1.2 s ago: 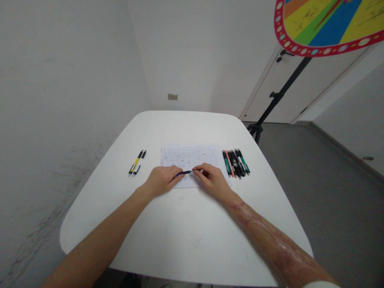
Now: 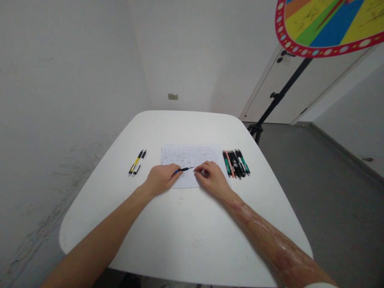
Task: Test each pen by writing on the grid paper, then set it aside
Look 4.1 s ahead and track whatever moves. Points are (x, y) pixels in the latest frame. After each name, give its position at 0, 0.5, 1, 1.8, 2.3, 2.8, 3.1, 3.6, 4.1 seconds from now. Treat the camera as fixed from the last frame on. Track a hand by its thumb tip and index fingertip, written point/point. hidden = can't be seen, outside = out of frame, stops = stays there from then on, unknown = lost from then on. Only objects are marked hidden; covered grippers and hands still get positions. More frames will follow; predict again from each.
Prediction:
blue pen with black grip: (179, 170) (180, 172) (179, 172) (169, 181) stops
thin dark ink refill: (191, 168) (193, 169) (192, 170) (194, 169) (193, 168) (178, 172) (177, 172) (180, 176) (180, 176)
left hand: (181, 173)/(179, 172) (182, 174)/(180, 173) (182, 175)/(180, 174) (174, 169)/(165, 178) (180, 174)/(177, 177) (177, 183)/(171, 188) (180, 184)/(171, 188) (167, 161)/(166, 164) (168, 161)/(166, 164)
right hand: (197, 173)/(195, 173) (199, 169)/(197, 170) (198, 168)/(199, 171) (203, 164)/(204, 167) (205, 162)/(206, 164) (191, 177)/(191, 181) (191, 179)/(191, 179) (214, 157)/(212, 162) (214, 158)/(211, 162)

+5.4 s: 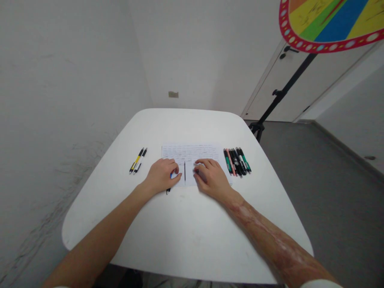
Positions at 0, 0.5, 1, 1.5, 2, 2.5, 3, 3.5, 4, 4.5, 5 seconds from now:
blue pen with black grip: (171, 176) (171, 176) (171, 176) (171, 176) hidden hidden hidden hidden (170, 179) (175, 168) (178, 168)
thin dark ink refill: (185, 173) (185, 173) (190, 174) (190, 170) (190, 166) (194, 167) (194, 167) (193, 168) (196, 162) (202, 162) (204, 161)
left hand: (179, 173)/(176, 174) (181, 172)/(177, 174) (188, 170)/(183, 172) (191, 172)/(185, 169) (185, 168)/(185, 169) (186, 171)/(189, 169) (186, 171)/(189, 169) (187, 172)/(189, 171) (178, 164)/(171, 164) (177, 169)/(174, 167) (180, 169)/(178, 168)
right hand: (196, 174)/(193, 172) (201, 177)/(194, 172) (199, 177)/(192, 173) (197, 175)/(195, 170) (205, 164)/(207, 157) (203, 165)/(204, 163) (202, 167)/(202, 166) (199, 170)/(199, 166) (208, 162)/(208, 161) (212, 159)/(213, 162) (215, 158)/(216, 161)

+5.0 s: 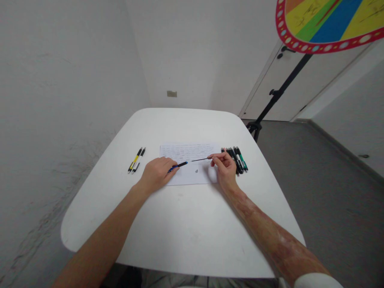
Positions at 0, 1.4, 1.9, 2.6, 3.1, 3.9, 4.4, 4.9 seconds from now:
blue pen with black grip: (176, 167) (181, 167) (184, 169) (188, 172) (189, 173) (191, 173) (191, 166) (221, 162)
left hand: (178, 168)/(177, 167) (182, 170)/(179, 168) (184, 172)/(181, 170) (186, 173)/(184, 172) (188, 175)/(185, 174) (188, 175)/(187, 174) (181, 169)/(180, 167) (184, 171)/(182, 168)
right hand: (213, 156)/(213, 160) (198, 168)/(197, 169) (198, 168)/(197, 167) (198, 169)/(198, 173) (197, 169)/(203, 179) (197, 168)/(204, 179) (202, 163)/(200, 169) (218, 161)/(215, 167)

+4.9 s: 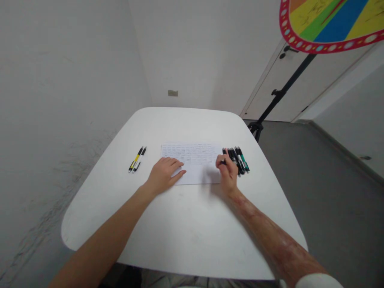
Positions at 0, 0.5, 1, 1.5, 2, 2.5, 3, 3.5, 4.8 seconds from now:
blue pen with black grip: (223, 162) (242, 161) (241, 160) (237, 164) (220, 164) stops
right hand: (220, 162)/(217, 168) (251, 152)/(244, 167) (249, 152)/(242, 166) (235, 149)/(237, 163) (208, 160)/(208, 162) (209, 163)/(214, 168) (211, 162)/(214, 167) stops

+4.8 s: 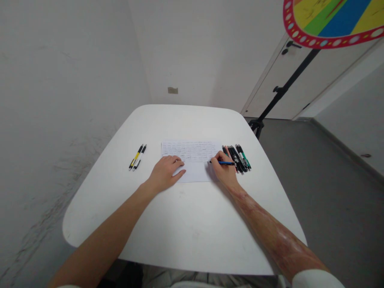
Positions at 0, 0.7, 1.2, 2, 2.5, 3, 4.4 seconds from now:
blue pen with black grip: (223, 162) (218, 161) (213, 158) (223, 152) (223, 156) stops
white pen with black grip: (140, 158) (140, 158) (140, 158) (140, 158) (140, 158) (143, 151) (190, 170)
left hand: (185, 170)/(184, 167) (185, 170)/(185, 167) (185, 171)/(185, 167) (184, 170)/(184, 167) (178, 161)/(176, 159) (144, 154)/(140, 155) (189, 172)/(187, 172)
right hand: (213, 159)/(217, 165) (206, 158)/(205, 159) (206, 163)/(203, 150) (220, 158)/(214, 149) (220, 157)/(218, 147) (216, 158)/(214, 151) (200, 167)/(204, 175)

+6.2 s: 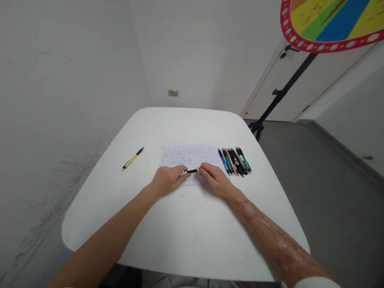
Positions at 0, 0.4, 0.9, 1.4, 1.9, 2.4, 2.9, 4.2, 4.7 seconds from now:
white pen with black grip: (187, 172) (187, 171) (187, 170) (180, 172) (179, 173) (180, 173) (181, 174) (169, 179) (171, 165)
thin dark ink refill: hidden hidden hidden (190, 171) (191, 170) (191, 171) (191, 173) (199, 166) (196, 167)
left hand: (189, 175)/(185, 173) (187, 173)/(184, 173) (186, 171)/(186, 171) (188, 172)/(177, 176) (187, 172)/(175, 177) (187, 172)/(176, 177) (189, 174)/(177, 178) (176, 162)/(166, 174) (185, 172)/(183, 175)
right hand: (200, 170)/(202, 177) (203, 171)/(200, 172) (199, 172)/(194, 170) (196, 173)/(193, 170) (202, 167)/(202, 164) (202, 170)/(197, 168) (196, 175)/(191, 175) (208, 161)/(206, 164) (207, 161)/(204, 161)

